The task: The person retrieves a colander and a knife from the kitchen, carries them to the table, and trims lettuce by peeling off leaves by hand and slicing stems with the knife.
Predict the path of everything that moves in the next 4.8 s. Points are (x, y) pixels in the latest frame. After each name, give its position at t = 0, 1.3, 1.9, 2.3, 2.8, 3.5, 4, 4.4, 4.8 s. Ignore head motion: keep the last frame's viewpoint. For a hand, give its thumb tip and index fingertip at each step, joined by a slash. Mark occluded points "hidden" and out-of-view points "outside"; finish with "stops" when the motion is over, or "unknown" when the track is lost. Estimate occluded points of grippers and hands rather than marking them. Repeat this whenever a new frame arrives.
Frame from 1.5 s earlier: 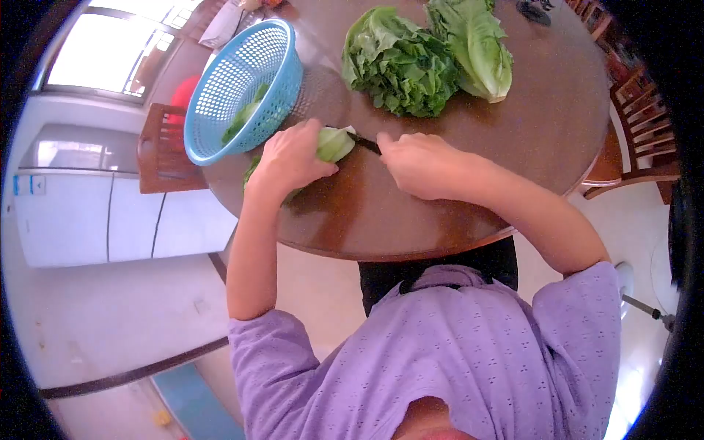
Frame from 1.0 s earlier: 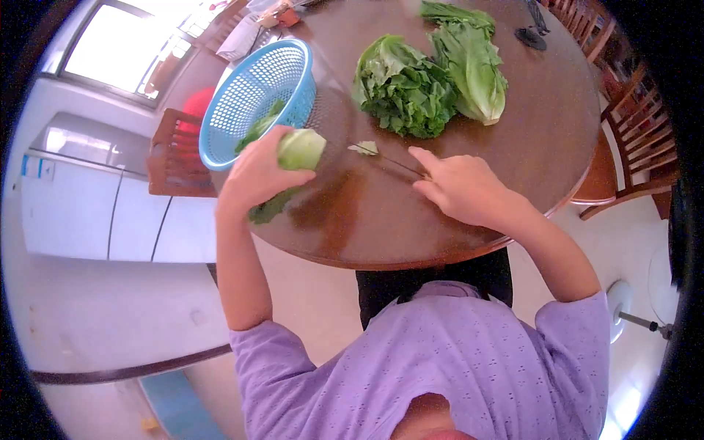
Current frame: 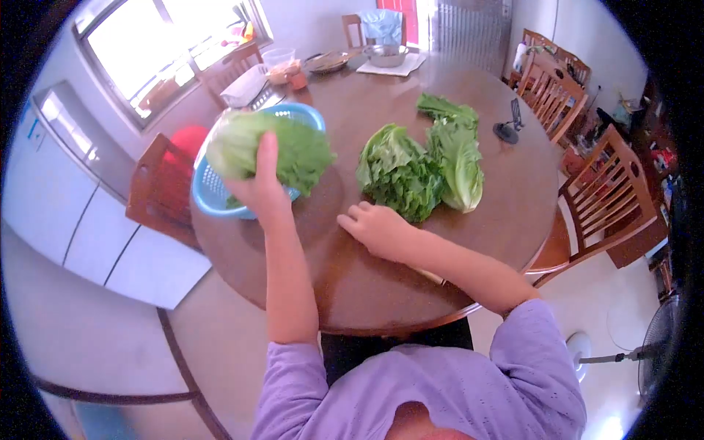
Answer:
romaine lettuce head: (272, 152) (290, 164) (270, 180) (274, 175) (281, 157) (364, 110) (345, 107) (325, 127) (307, 144)
small round lettuce leaf: hidden hidden hidden hidden hidden (249, 121) (256, 148) stops
left hand: (266, 136)/(234, 129) (239, 153)/(264, 130) (212, 179)/(248, 138) (217, 170)/(243, 139) (224, 152)/(240, 128) (218, 95)/(232, 91) (356, 116)/(329, 86) (349, 146)/(299, 109) (296, 147)/(288, 125)
right hand: (363, 230)/(346, 216) (261, 136)/(273, 122) (251, 140)/(258, 140) (257, 129)/(265, 120) (270, 139)/(272, 118) (384, 86)/(349, 85) (371, 85)/(352, 76) (350, 103)/(340, 86) (386, 73)/(370, 70)

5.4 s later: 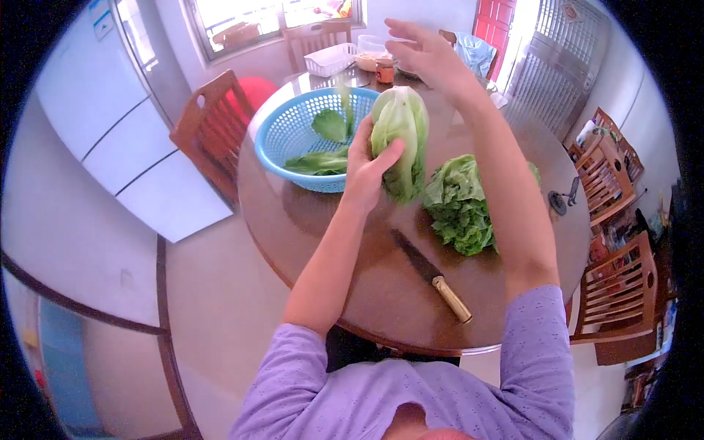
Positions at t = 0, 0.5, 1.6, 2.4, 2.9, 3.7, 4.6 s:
romaine lettuce head: (400, 141) (399, 139) (403, 146) (325, 137) (365, 144) (429, 150) (420, 179)
broad green lettuce leaf: (348, 110) (333, 152) stops
green lettuce leaf: hidden hidden (449, 138) (377, 72) (330, 129) stops
left hand: (402, 142)/(388, 111) (402, 140)/(388, 110) (399, 138)/(384, 113) (290, 127)/(314, 106) (332, 127)/(360, 110) (445, 177)/(410, 118) (385, 149)/(425, 152)
right hand: (395, 38)/(390, 32) (422, 106)/(412, 100) (420, 94)/(414, 87) (389, 40)/(390, 29) (403, 120)/(396, 105) (446, 162)/(452, 137) (513, 128)/(512, 118)

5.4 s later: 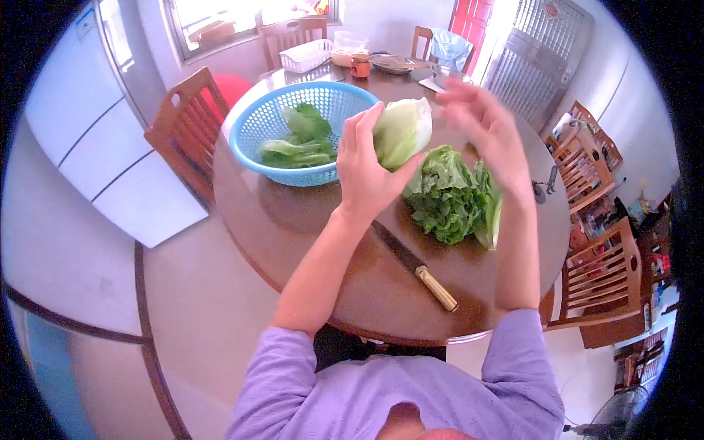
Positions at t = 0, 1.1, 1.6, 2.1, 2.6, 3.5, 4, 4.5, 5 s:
romaine lettuce head: (398, 134) (422, 160) (424, 151) (428, 151) (425, 147) (414, 138) (417, 141) (417, 141) (424, 147)
left hand: (419, 155)/(381, 106) (437, 193)/(425, 139) (439, 183)/(417, 125) (440, 178)/(418, 121) (438, 176)/(413, 118) (434, 167)/(401, 115) (436, 166)/(404, 118) (435, 167)/(405, 118) (434, 168)/(414, 119)
right hand: (446, 109)/(445, 83) (455, 160)/(445, 122) (462, 148)/(454, 118) (462, 149)/(453, 120) (467, 137)/(459, 118) (449, 144)/(452, 134) (443, 150)/(453, 133) (459, 130)/(460, 127) (457, 141)/(462, 130)

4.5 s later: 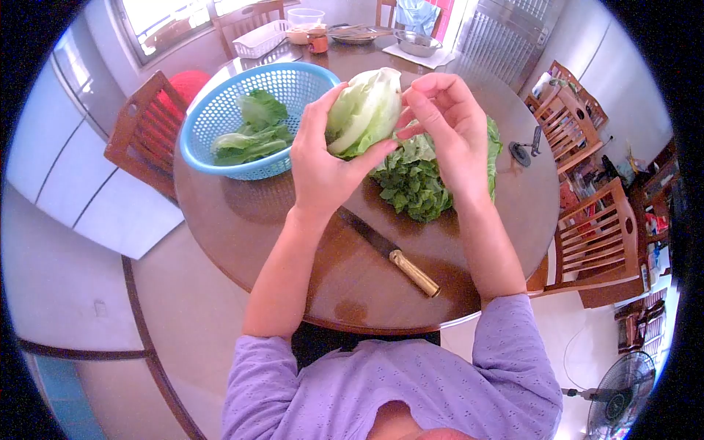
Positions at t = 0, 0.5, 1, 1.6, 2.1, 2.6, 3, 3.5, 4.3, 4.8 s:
romaine lettuce head: (364, 114) (373, 120) (375, 122) (365, 115) (365, 115) (343, 129) (325, 127) (351, 118) (367, 130) (369, 135)
knife with gold handle: (391, 252) (391, 252) (391, 252) (391, 252) (391, 252) (391, 252) (391, 252) (388, 254) (430, 150) (398, 141)
left hand: (391, 142)/(346, 89) (391, 143)/(356, 89) (386, 143)/(361, 91) (389, 142)/(349, 88) (391, 145)/(348, 92) (323, 105)/(341, 95) (314, 119)/(329, 90) (372, 139)/(328, 83) (391, 152)/(348, 90) (388, 150)/(349, 89)
right hand: (413, 95)/(415, 90) (413, 108)/(418, 94) (416, 110)/(423, 96) (424, 98)/(421, 88) (409, 98)/(407, 101) (409, 101)/(403, 102) (414, 176)/(415, 164) (389, 269)/(407, 253) (458, 199)/(472, 134) (422, 170)/(419, 108)

